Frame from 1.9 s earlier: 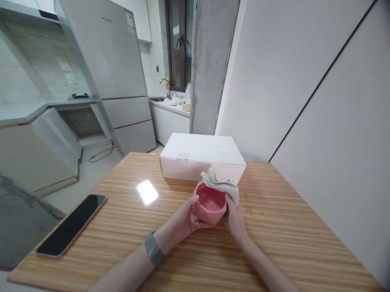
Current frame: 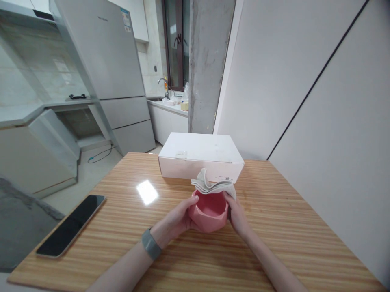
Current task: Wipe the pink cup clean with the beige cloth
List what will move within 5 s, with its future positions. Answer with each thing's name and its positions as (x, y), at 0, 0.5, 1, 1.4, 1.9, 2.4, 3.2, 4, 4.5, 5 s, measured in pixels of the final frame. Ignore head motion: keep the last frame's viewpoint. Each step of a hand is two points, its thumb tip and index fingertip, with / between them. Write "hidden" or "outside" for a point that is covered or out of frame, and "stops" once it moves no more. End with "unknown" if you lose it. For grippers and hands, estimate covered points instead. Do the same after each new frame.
pink faceted cup: (209, 211) (210, 203) (210, 216) (204, 198) (212, 214) (207, 200) (211, 205) (205, 199) (201, 198) (212, 199)
beige cloth: (214, 185) (222, 184) (215, 187) (220, 182) (217, 185) (221, 183) hidden (222, 188) (224, 193) (229, 186)
left hand: (198, 197)/(208, 199) (196, 190)/(209, 194) (197, 201)/(209, 203) (199, 199)/(204, 192) (199, 202)/(207, 209) (197, 197)/(202, 198) (200, 202)/(199, 189) (198, 198)/(201, 190) (205, 202)/(190, 189) (195, 194)/(196, 188)

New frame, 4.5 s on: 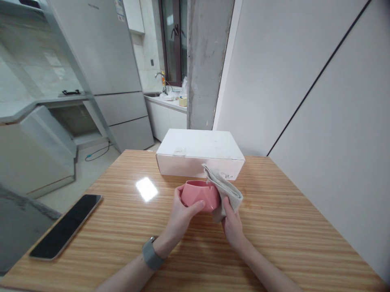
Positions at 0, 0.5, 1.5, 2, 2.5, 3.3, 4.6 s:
pink faceted cup: (200, 196) (212, 197) (202, 199) (208, 196) (202, 197) (212, 204) (210, 193)
beige cloth: (224, 191) (230, 184) (224, 189) (224, 186) (225, 188) (225, 182) (232, 186)
left hand: (205, 201)/(190, 187) (195, 192)/(196, 186) (198, 196)/(193, 184) (198, 195)/(194, 176) (204, 201)/(186, 174) (198, 198)/(207, 186) (197, 193)/(196, 181)
right hand: (223, 194)/(217, 185) (233, 181)/(220, 178) (227, 185)/(216, 181) (228, 181)/(215, 181) (225, 187)/(216, 181) (231, 181)/(213, 184) (234, 180)/(222, 177)

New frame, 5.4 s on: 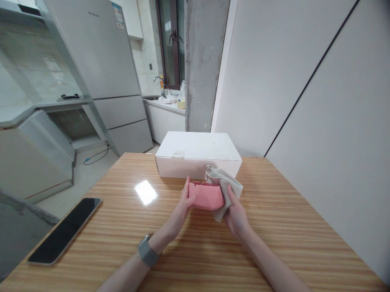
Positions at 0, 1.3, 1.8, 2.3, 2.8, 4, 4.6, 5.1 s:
pink faceted cup: (206, 196) (207, 197) (203, 200) (199, 196) (206, 198) (205, 195) (198, 193) (206, 192)
left hand: (197, 196)/(190, 177) (195, 196)/(193, 178) (197, 203)/(196, 179) (207, 206)/(187, 175) (198, 201)/(191, 176) (198, 197)/(192, 180) (198, 195)/(187, 183) (194, 192)/(189, 178)
right hand: (227, 183)/(216, 180) (230, 181)/(218, 180) (227, 183)/(212, 182) (223, 187)/(212, 183) (229, 181)/(217, 180) (228, 181)/(216, 180) (219, 192)/(214, 184) (230, 183)/(222, 178)

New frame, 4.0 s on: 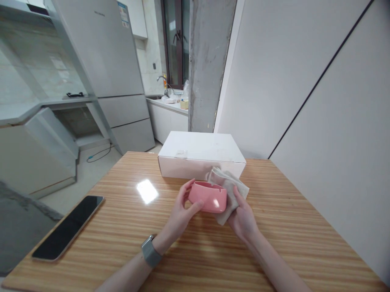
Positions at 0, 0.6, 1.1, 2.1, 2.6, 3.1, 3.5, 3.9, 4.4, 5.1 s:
pink faceted cup: (208, 197) (201, 194) (209, 193) (204, 198) (208, 199) (204, 200) (214, 204) (215, 215) (206, 213) (207, 206)
beige cloth: (230, 189) (223, 192) (232, 188) (224, 193) (231, 188) (232, 187) (232, 186) (228, 186) (221, 191) (223, 190)
left hand: (201, 199)/(195, 181) (201, 196)/(189, 184) (197, 194)/(192, 179) (210, 209)/(193, 181) (206, 206)/(194, 179) (208, 206)/(194, 185) (205, 202)/(199, 189) (214, 222)/(210, 197) (201, 199)/(207, 194) (206, 203)/(203, 189)
right hand: (232, 183)/(219, 182) (222, 194)/(217, 186) (233, 185)/(225, 180) (224, 191)/(217, 185) (235, 183)/(220, 180) unknown

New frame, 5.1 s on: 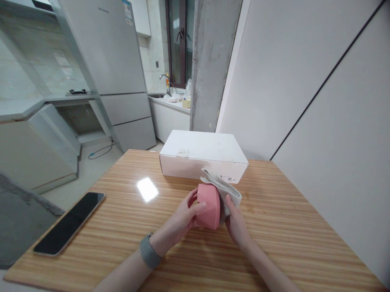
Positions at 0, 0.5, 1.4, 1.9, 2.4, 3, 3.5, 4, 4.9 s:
pink faceted cup: (208, 206) (207, 207) (210, 202) (203, 197) (208, 197) (206, 200) stops
left hand: (207, 203)/(205, 189) (209, 210)/(202, 189) (213, 214)/(200, 187) (198, 193)/(195, 184) (214, 216)/(196, 181) (206, 203)/(195, 182) (215, 221)/(200, 183) (214, 216)/(199, 182) (209, 212)/(199, 184)
right hand: (225, 192)/(216, 184) (226, 193)/(214, 187) (228, 189)/(215, 185) (221, 198)/(215, 187) (230, 191)/(219, 186) (224, 203)/(215, 189) (230, 194)/(220, 185) (227, 194)/(217, 187) (226, 194)/(217, 185)

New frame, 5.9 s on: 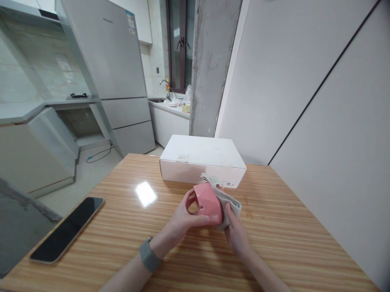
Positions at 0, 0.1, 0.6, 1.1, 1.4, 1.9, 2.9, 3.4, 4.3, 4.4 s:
left hand: (211, 218)/(203, 189) (212, 218)/(202, 190) (207, 211)/(193, 186) (210, 217)/(198, 187) (208, 213)/(196, 187) (198, 198)/(196, 189) (199, 199)/(197, 188) (203, 206)/(200, 191) (207, 215)/(201, 191) (203, 207)/(202, 194)
right hand: (225, 201)/(217, 190) (225, 201)/(218, 190) (222, 204)/(215, 193) (225, 203)/(219, 191) (225, 201)/(217, 192) (222, 209)/(213, 195) (221, 211)/(213, 196) (222, 207)/(215, 193) (222, 207)/(216, 193) (221, 210)/(215, 196)

